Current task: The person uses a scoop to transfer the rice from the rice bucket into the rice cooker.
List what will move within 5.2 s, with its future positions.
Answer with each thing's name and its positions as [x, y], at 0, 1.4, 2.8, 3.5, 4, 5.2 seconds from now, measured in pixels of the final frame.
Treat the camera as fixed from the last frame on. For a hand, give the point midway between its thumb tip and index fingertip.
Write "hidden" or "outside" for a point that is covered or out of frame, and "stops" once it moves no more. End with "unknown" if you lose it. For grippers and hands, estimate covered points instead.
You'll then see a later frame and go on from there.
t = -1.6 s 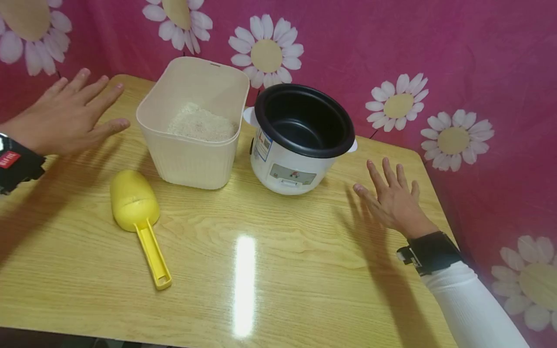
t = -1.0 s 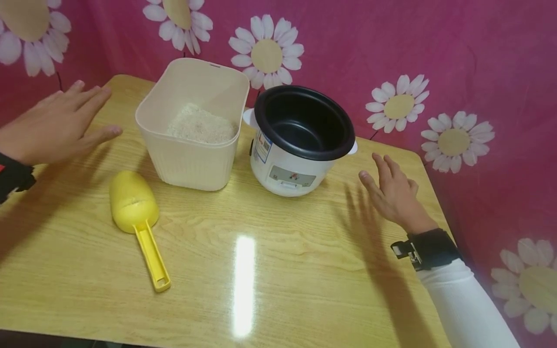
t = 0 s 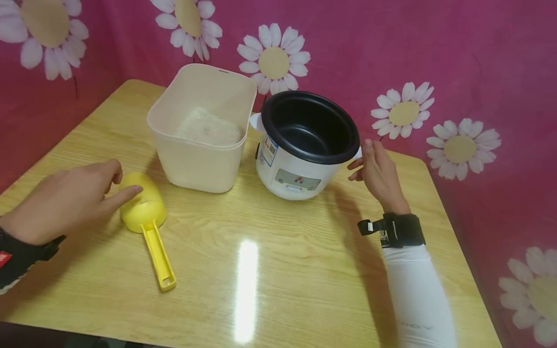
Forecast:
yellow plastic scoop: [147, 216] [149, 205] [103, 159] [94, 120] [119, 105] [181, 96]
left hand: [139, 188] [164, 233] [104, 171] [97, 146] [123, 131] [167, 103]

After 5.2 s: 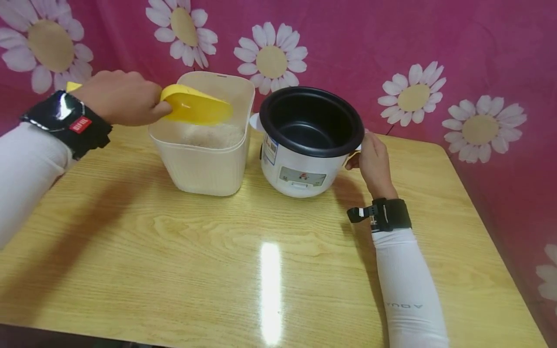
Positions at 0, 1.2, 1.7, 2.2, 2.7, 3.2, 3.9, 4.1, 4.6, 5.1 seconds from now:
yellow plastic scoop: [180, 103] [214, 99] [228, 112] stops
left hand: [166, 112] [201, 102] [215, 110] [216, 113] stops

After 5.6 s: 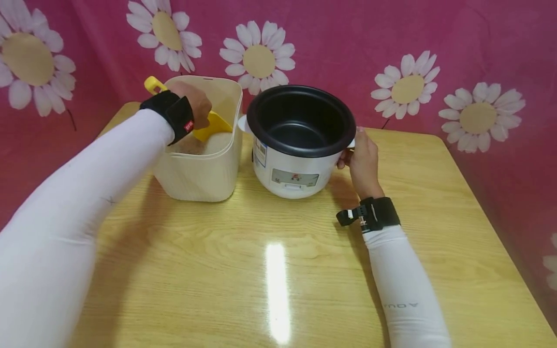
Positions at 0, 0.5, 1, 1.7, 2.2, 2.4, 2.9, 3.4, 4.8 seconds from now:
yellow plastic scoop: [212, 124] [212, 126] [208, 132] [204, 137] [202, 140] stops
left hand: [203, 126] [203, 130] [200, 133] [198, 138] [194, 142] [195, 143] [196, 147] stops

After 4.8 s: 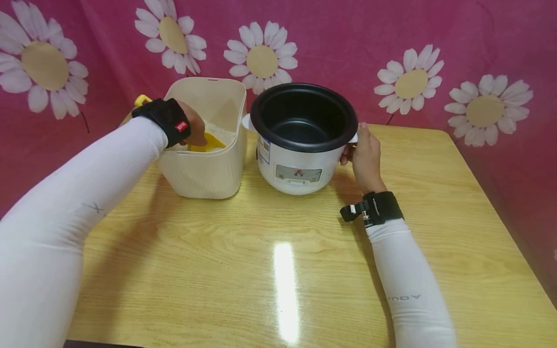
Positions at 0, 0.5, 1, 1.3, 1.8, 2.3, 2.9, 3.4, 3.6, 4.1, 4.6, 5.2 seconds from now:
yellow plastic scoop: [207, 141] [208, 141] [208, 140] [207, 140] [208, 142] [208, 142] [208, 144] [203, 144] [200, 144] [196, 143] [190, 138] [185, 134]

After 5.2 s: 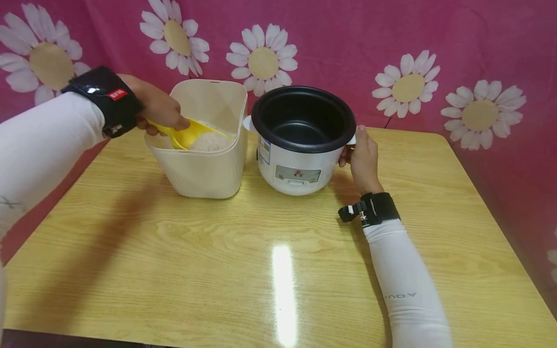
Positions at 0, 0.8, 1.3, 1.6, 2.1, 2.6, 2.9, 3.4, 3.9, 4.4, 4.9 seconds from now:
yellow plastic scoop: [188, 133] [184, 130] [178, 127] [176, 126] [174, 121] [176, 115] [183, 111] [201, 104] [229, 99] [249, 98] [264, 94]
left hand: [189, 133] [181, 130] [176, 124] [173, 123] [169, 127] [169, 123] [174, 119] [195, 109] [220, 105] [240, 105] [255, 101]

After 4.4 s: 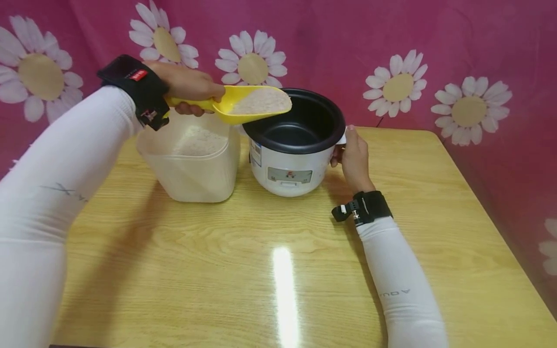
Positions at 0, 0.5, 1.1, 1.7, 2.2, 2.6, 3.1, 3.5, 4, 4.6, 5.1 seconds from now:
yellow plastic scoop: [236, 103] [251, 100] [267, 106] [267, 108] [270, 104] [271, 102] [277, 97] [280, 89] [282, 86] [273, 76] [238, 60]
left hand: [227, 111] [241, 107] [253, 114] [250, 113] [256, 106] [258, 103] [260, 99] [266, 93] [270, 91] [259, 80] [221, 62]

